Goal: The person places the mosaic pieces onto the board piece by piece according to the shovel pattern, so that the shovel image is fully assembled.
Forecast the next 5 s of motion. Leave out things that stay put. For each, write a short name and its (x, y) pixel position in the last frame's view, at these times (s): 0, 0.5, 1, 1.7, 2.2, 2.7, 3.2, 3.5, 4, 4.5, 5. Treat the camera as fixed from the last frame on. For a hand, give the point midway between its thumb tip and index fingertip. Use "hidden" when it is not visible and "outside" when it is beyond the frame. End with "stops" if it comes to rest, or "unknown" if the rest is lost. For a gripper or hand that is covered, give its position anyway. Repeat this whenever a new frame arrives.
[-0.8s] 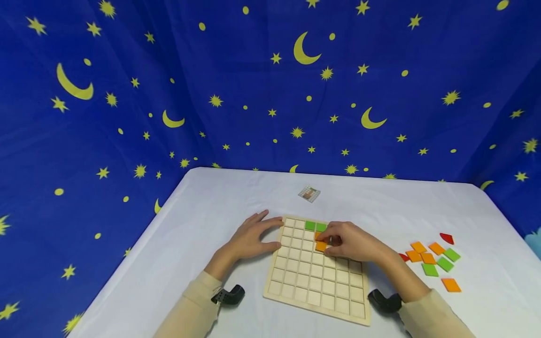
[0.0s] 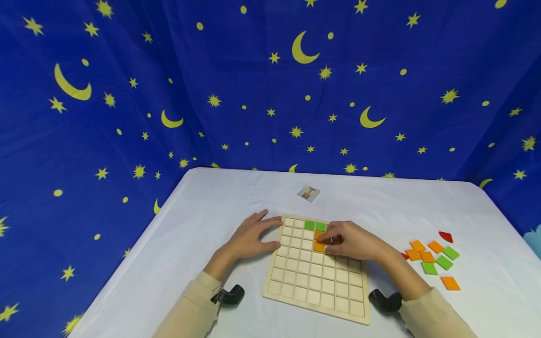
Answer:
orange square tile: (413, 254) (413, 254) (413, 254) (413, 254) (413, 254) (408, 249) (406, 247) (400, 244) (387, 242) (363, 237) (351, 241)
right hand: (318, 247) (329, 245) (354, 243) (397, 243) (406, 252) (402, 252) (400, 250) (396, 246) (383, 242) (359, 239) (347, 243)

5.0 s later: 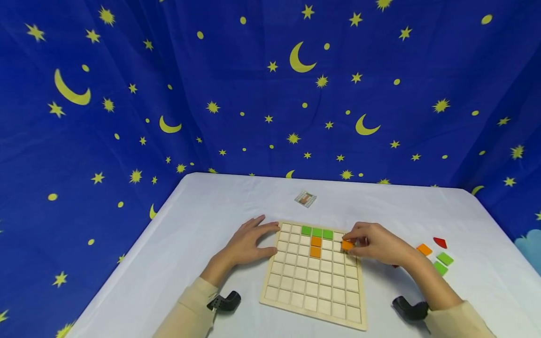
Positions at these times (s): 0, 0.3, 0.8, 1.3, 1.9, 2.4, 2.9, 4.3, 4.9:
orange square tile: (347, 245) (342, 247) (331, 251) (321, 253) (316, 260) stops
right hand: (343, 248) (337, 250) (327, 253) (317, 256) (312, 263) (311, 265) (313, 266) stops

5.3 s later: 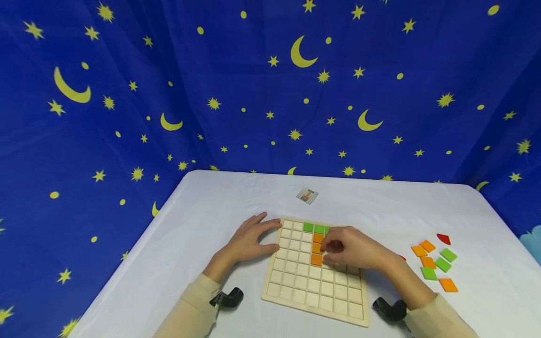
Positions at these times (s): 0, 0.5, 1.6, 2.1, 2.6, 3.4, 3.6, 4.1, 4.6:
orange square tile: (428, 246) (428, 246) hidden hidden hidden (435, 242) (435, 243) (427, 242) (411, 241)
right hand: (320, 256) (337, 248) (375, 242) (396, 242) (415, 245) (426, 243) (430, 244) (423, 244) (407, 240)

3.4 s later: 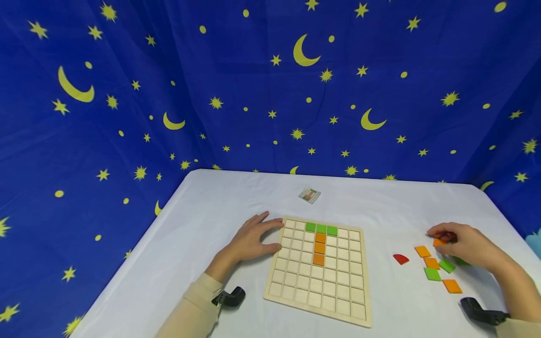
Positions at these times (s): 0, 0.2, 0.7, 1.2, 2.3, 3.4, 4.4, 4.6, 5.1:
orange square tile: (439, 242) (439, 243) (431, 242) (414, 241) (379, 241) (342, 247) (320, 264) (318, 269) (317, 273)
right hand: (429, 244) (433, 244) (427, 245) (410, 241) (375, 242) (337, 248) (314, 265) (313, 272) (312, 276)

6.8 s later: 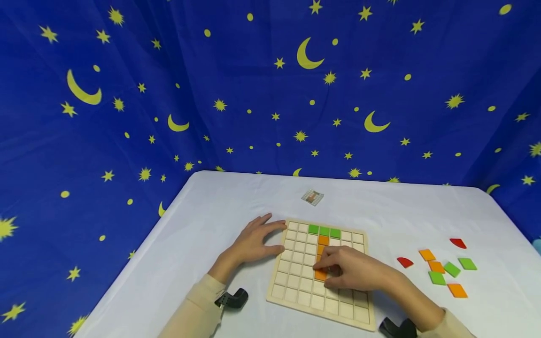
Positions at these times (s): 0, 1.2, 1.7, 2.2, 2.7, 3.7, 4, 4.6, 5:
orange square tile: (427, 254) (427, 254) (427, 254) (427, 254) (425, 253) (420, 254) (412, 252) (391, 255) (380, 256)
right hand: (317, 278) (372, 268) (399, 260) (415, 254) (419, 254) (412, 256) (405, 252) (387, 254) (375, 256)

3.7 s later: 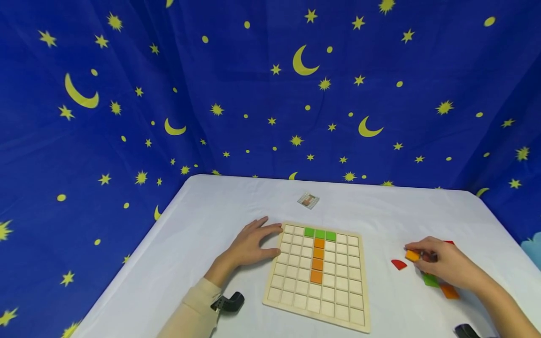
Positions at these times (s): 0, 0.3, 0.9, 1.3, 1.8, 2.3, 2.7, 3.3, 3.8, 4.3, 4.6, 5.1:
orange square tile: (413, 255) (405, 253) (385, 256) (374, 258) (362, 258) (357, 259) (352, 259) (343, 260) (330, 259) (323, 259) (316, 260) (310, 263)
right hand: (406, 257) (399, 254) (381, 256) (369, 258) (359, 260) (353, 260) (347, 261) (339, 261) (326, 260) (318, 260) (312, 262) (307, 265)

